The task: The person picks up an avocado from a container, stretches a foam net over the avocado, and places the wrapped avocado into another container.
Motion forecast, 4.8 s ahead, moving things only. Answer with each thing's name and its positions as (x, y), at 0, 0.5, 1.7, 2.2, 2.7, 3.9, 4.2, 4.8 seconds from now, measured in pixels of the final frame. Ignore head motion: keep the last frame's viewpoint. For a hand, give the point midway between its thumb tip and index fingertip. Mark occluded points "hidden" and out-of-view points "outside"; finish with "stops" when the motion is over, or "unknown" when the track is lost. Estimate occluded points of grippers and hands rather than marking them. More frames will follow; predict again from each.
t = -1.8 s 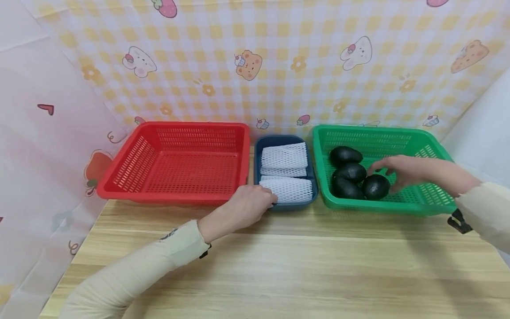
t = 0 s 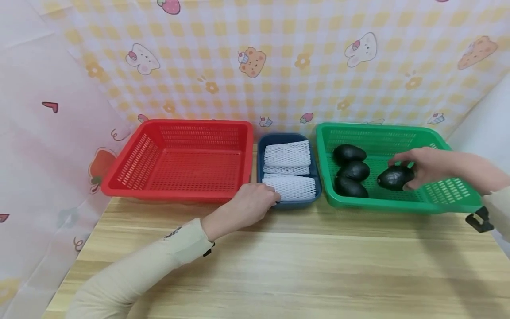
dark avocado: (396, 178) (393, 163) (347, 170) (335, 177) (320, 194) (300, 225) stops
right hand: (396, 178) (392, 163) (346, 174) (335, 180) (320, 196) (301, 227) stops

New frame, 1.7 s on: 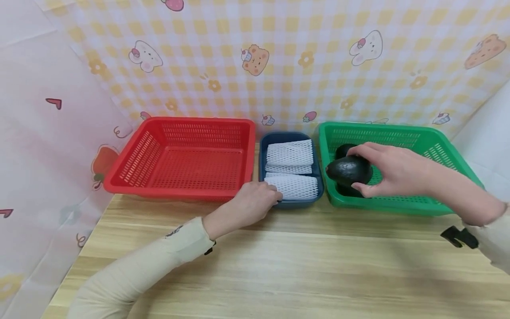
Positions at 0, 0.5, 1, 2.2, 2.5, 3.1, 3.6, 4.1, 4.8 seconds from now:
dark avocado: (350, 170) (338, 177) (323, 194) (301, 225) stops
left hand: (275, 204) (275, 204) (274, 205) (273, 205) (273, 205) (275, 206) (281, 198) (285, 185) (281, 186)
right hand: (349, 173) (338, 180) (323, 195) (303, 227) stops

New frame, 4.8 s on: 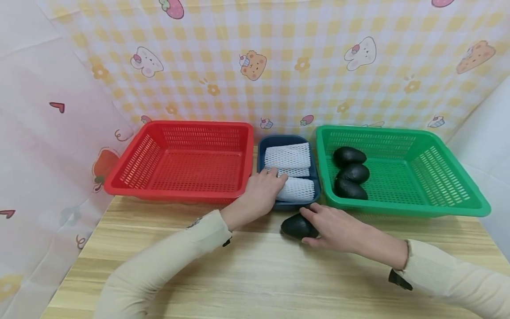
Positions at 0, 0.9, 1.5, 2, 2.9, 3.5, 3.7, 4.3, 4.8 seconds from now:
dark avocado: (300, 227) (300, 228) (301, 236) (300, 253) stops
white foam net sleeve: (292, 189) (293, 181) (288, 174) (289, 175) (290, 183) (282, 188) (277, 190) (273, 192) (273, 186)
left hand: (279, 188) (277, 181) (269, 177) (270, 178) (263, 187) (253, 182) (249, 177) (244, 178) (243, 179)
right hand: (301, 228) (302, 228) (299, 225) (313, 189) (315, 190) (309, 205) (306, 214) (302, 220) (306, 229)

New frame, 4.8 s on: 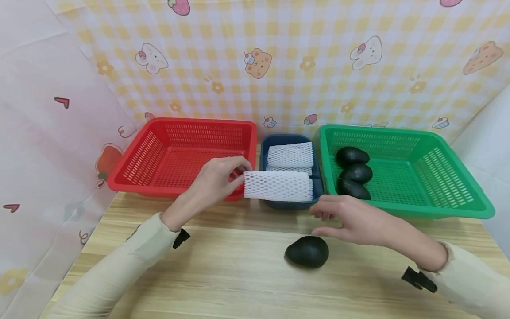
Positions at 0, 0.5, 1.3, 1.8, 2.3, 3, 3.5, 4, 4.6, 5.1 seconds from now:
dark avocado: (308, 252) (308, 252) (310, 246) (324, 216) (332, 187) (323, 181) (312, 181) (312, 183) (307, 190) (306, 189)
white foam net sleeve: (277, 185) (276, 189) (276, 186) (273, 179) (273, 178) (277, 180) (279, 180) (282, 182) (287, 190) (286, 189)
left hand: (247, 178) (246, 180) (247, 179) (242, 171) (242, 171) (248, 174) (249, 175) (263, 180) (295, 192) (293, 191)
right hand: (309, 229) (310, 256) (309, 247) (321, 219) (333, 191) (322, 180) (313, 183) (311, 184) (305, 189) (308, 191)

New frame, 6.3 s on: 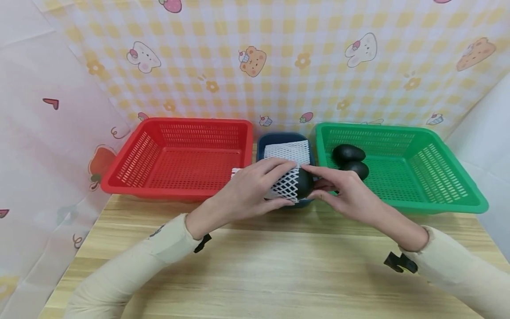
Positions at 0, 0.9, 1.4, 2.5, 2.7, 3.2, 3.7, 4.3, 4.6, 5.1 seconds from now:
dark avocado: (292, 183) (289, 188) (285, 190) (281, 186) (280, 186) (280, 186) (280, 186) (277, 184) (277, 184) (281, 186)
left hand: (292, 187) (295, 191) (296, 194) (296, 192) (296, 192) (297, 192) (297, 191) (293, 189) (294, 189) (299, 196)
right hand: (305, 183) (303, 191) (300, 194) (299, 191) (298, 190) (298, 190) (299, 191) (300, 190) (300, 186) (283, 186)

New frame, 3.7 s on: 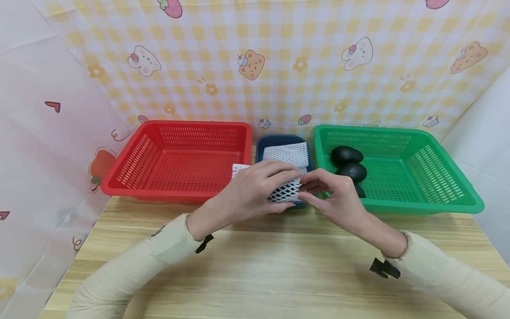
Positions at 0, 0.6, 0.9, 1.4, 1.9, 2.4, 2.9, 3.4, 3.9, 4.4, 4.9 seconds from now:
dark avocado: (279, 186) (275, 184) (275, 184) (279, 186) (281, 187) (279, 180) (275, 185) (252, 175) (232, 165) (217, 159) (210, 155)
white foam net sleeve: (283, 189) (281, 187) (281, 187) (284, 190) (285, 188) (283, 179) (280, 185) (256, 175) (236, 165) (221, 159) (213, 155)
left hand: (295, 191) (292, 189) (292, 189) (297, 196) (297, 194) (282, 183) (280, 188) (254, 179) (232, 171) (216, 164) (210, 158)
right hand: (297, 191) (299, 190) (299, 187) (282, 186) (283, 184) (290, 181) (287, 185) (316, 186) (329, 202) stops

